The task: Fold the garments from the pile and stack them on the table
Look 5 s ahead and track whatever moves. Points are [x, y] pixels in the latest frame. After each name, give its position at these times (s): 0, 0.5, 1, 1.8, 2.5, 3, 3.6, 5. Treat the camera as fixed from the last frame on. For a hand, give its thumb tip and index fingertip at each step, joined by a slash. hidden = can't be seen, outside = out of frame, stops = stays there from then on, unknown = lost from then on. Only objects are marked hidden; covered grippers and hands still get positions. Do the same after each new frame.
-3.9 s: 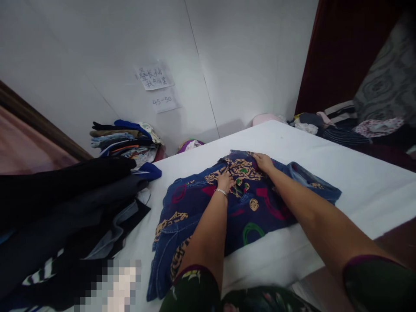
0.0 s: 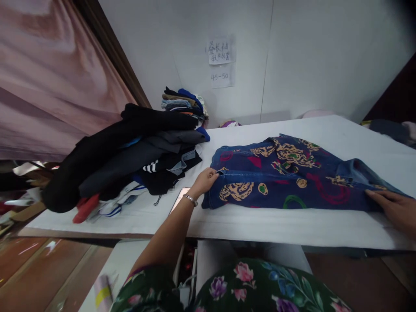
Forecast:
blue patterned denim-trimmed shirt: [289, 176] [290, 176] [293, 180] [289, 179] [275, 178] [266, 175] [271, 172] [278, 176]
left hand: [219, 174]/[215, 179] [214, 182]/[214, 184] [209, 190]/[211, 185] [208, 196]/[207, 188] [233, 198]/[231, 185] [225, 204]/[231, 200] [231, 200]/[230, 187] [239, 183]/[228, 170]
right hand: [368, 192]/[367, 193] [370, 195]/[369, 196] [375, 198]/[370, 201] unknown

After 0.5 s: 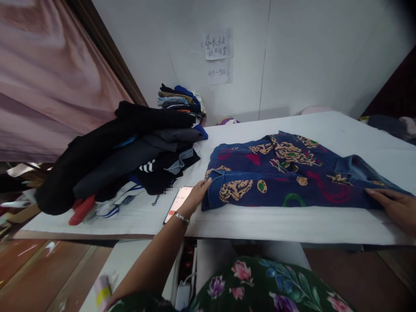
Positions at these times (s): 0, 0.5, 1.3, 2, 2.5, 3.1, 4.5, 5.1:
blue patterned denim-trimmed shirt: [289, 173] [292, 177] [288, 177] [273, 176] [265, 172] [270, 170] [277, 174] [275, 170]
left hand: [213, 180]/[213, 183] [208, 189]/[210, 183] [206, 195]/[205, 187] [232, 197]/[230, 183] [224, 203]/[230, 198] [230, 199]/[229, 185] [237, 182]/[226, 168] [227, 166]/[219, 155]

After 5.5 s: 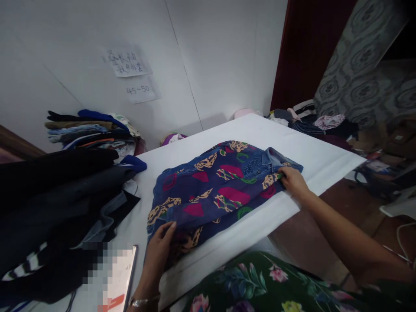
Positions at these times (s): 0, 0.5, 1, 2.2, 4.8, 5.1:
blue patterned denim-trimmed shirt: [221, 187] [222, 186] [219, 188] [227, 189] [230, 187] [232, 189]
right hand: [284, 178]/[276, 174] [286, 178]/[279, 174] [268, 188]/[264, 176] [251, 197]/[247, 183] [264, 134]/[261, 135] [267, 135]/[261, 140]

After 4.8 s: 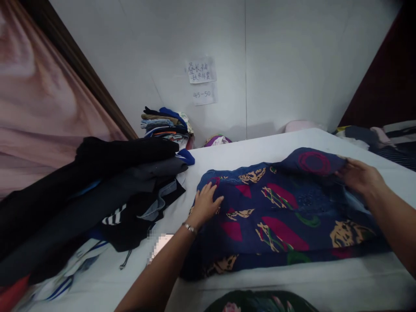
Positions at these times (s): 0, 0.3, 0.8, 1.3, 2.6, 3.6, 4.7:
left hand: [221, 197]/[217, 187] [218, 178]/[219, 170] [212, 173]/[213, 172] [206, 175]/[208, 173] [221, 227]/[219, 214] [201, 202]/[195, 199] [260, 210]/[261, 213]
right hand: [346, 159]/[339, 160] [349, 162]/[337, 166] [331, 138]/[333, 136] [350, 146]/[348, 144] [335, 235]/[321, 219] [321, 237]/[311, 221] [294, 253]/[282, 241]

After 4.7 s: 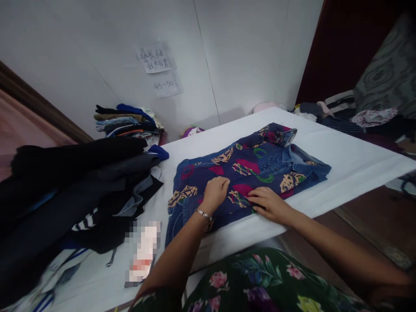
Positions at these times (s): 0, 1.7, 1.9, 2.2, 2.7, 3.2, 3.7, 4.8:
right hand: [255, 205]/[246, 200] [259, 202]/[254, 204] [268, 201]/[258, 198] [278, 192]/[271, 194] [292, 187]/[282, 185] [293, 183]/[288, 175] [270, 195]/[265, 182] [241, 211]/[234, 209]

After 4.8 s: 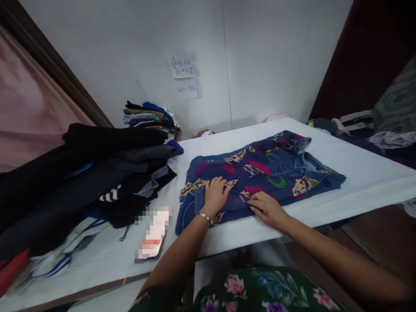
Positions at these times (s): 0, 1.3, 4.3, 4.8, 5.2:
blue patterned denim-trimmed shirt: [255, 177] [253, 179] [257, 189] [254, 184] [251, 186]
left hand: [228, 188]/[227, 182] [227, 191]/[224, 185] [217, 182]/[217, 177] [229, 178]/[234, 178] [232, 189]/[232, 176]
right hand: [251, 206]/[243, 204] [275, 130]/[275, 133] unknown

